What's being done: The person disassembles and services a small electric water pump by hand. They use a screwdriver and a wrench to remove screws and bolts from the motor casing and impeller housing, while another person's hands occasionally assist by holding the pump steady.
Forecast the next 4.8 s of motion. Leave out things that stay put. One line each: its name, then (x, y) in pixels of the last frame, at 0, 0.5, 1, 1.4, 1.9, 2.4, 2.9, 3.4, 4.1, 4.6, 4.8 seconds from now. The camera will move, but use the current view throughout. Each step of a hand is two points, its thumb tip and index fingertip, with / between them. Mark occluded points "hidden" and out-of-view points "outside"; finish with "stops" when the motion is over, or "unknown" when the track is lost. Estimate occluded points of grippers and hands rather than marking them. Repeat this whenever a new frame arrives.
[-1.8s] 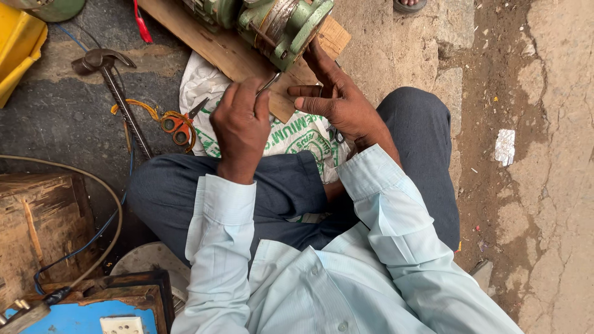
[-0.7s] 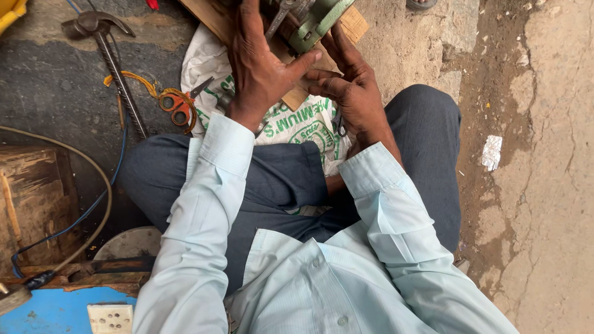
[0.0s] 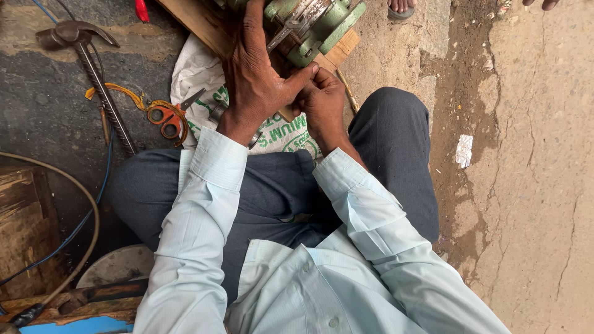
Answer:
steel open-ended wrench: (280, 36) (276, 39) (270, 47) (270, 48) (269, 52) (272, 50) (256, 51) (239, 34) (210, 26) (212, 30) (286, 90)
left hand: (314, 66)/outside (309, 69)/outside (309, 74)/outside (308, 76)/(262, 2) (307, 79)/(261, 5) (307, 80)/(262, 4) (293, 83)/(245, 12) (251, 37)/(248, 35) (223, 36)/(228, 18) (228, 48)/(233, 30) (286, 98)/(286, 89)
right hand: (298, 72)/(296, 79) (298, 68)/(290, 80) (286, 77)/(282, 80) (285, 78)/(284, 81) (285, 80)/(280, 83) (286, 82)/(281, 80) (294, 85)/(295, 79) (301, 70)/(310, 61) (297, 55)/(307, 52) (290, 73)/(303, 65) (296, 88)/(289, 76)

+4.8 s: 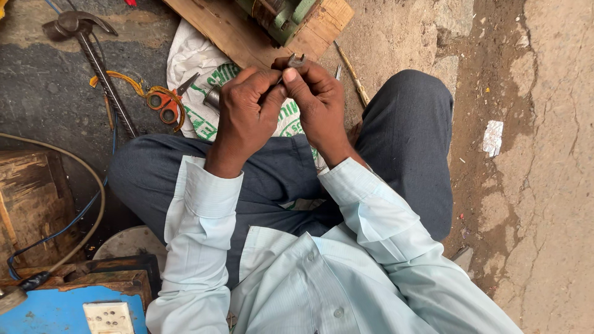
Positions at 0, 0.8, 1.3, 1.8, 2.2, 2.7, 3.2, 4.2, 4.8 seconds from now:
steel open-ended wrench: (281, 76) (270, 45) (275, 4) (269, 42) (269, 14) (260, 50) (255, 51) (251, 51) (257, 40)
left hand: (281, 84)/(281, 75) (288, 39)/(283, 30) (286, 14)/(289, 8) (283, 36)/(278, 28) (294, 12)/(288, 8) (273, 45)/(267, 36) (262, 53)/(258, 40) (264, 51)/(256, 39) (276, 37)/(270, 28)
right hand: (291, 73)/(285, 61) (304, 47)/(334, 12) (300, 47)/(326, 9) (291, 51)/(324, 10) (291, 53)/(318, 11) (286, 54)/(314, 12) (286, 53)/(311, 12) (286, 57)/(311, 20) (291, 54)/(316, 14)

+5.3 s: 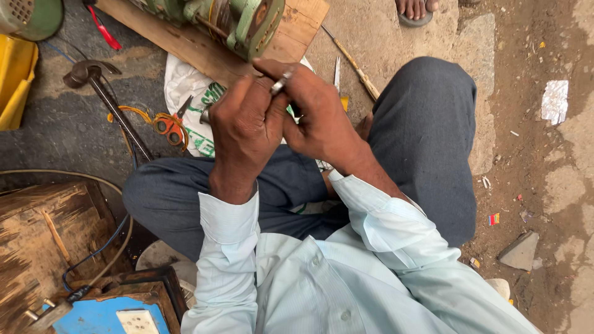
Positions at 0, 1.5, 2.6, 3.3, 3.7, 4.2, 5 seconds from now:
steel open-ended wrench: (279, 83) hidden outside outside outside outside outside
left hand: (286, 91)/(274, 80) (264, 60)/(191, 29) (266, 57)/(194, 22) stops

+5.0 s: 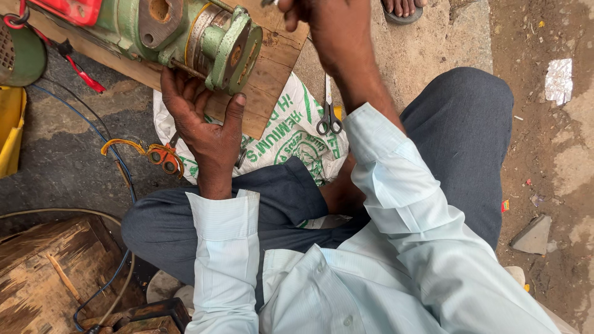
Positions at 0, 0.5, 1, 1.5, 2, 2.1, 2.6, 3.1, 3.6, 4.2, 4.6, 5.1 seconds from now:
steel open-ended wrench: (270, 3) (254, 5) (320, 14) (294, 76) (272, 119) (285, 138) (274, 114) (266, 109) (358, 70) outside (278, 108) (275, 110)
left hand: (246, 96)/(168, 74) (244, 97)/(165, 74) (232, 98)/(161, 75) (239, 111)/(231, 106) (245, 134)/(240, 130) (238, 132)/(226, 123) (198, 120)/(185, 123) (204, 122)/(179, 116) (205, 122)/(181, 114) (205, 121)/(182, 111) (198, 120)/(175, 112) (194, 123)/(169, 115)
right hand: outside outside/(263, 4) (343, 1)/outside (271, 90)/(272, 86) (263, 140)/(264, 130) (253, 151)/(252, 148) (256, 110)/(243, 120) (244, 110)/(233, 115) (347, 56)/(331, 62) outside (253, 114)/(244, 112) (247, 112)/(234, 114)

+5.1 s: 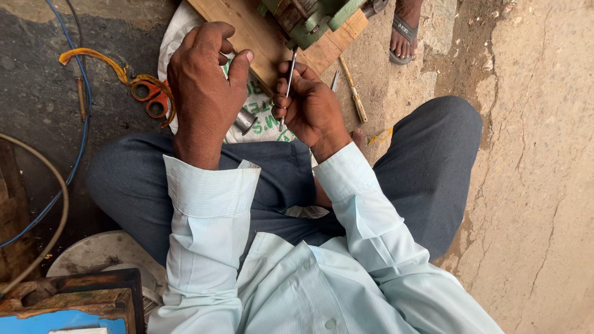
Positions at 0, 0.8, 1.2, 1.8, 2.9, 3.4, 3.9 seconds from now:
steel open-ended wrench: (289, 85) (292, 84) (292, 85) (307, 85) (223, 132) stops
green water pump with red cover: (311, 17) (311, 17) (311, 17) (311, 17) outside outside outside
right hand: (293, 70)/(281, 65) (298, 73)/(286, 64) (296, 66)/(282, 64) (314, 78)/(294, 79) (320, 45)/(342, 20) (332, 60)/(328, 35) (338, 74)/(322, 40)

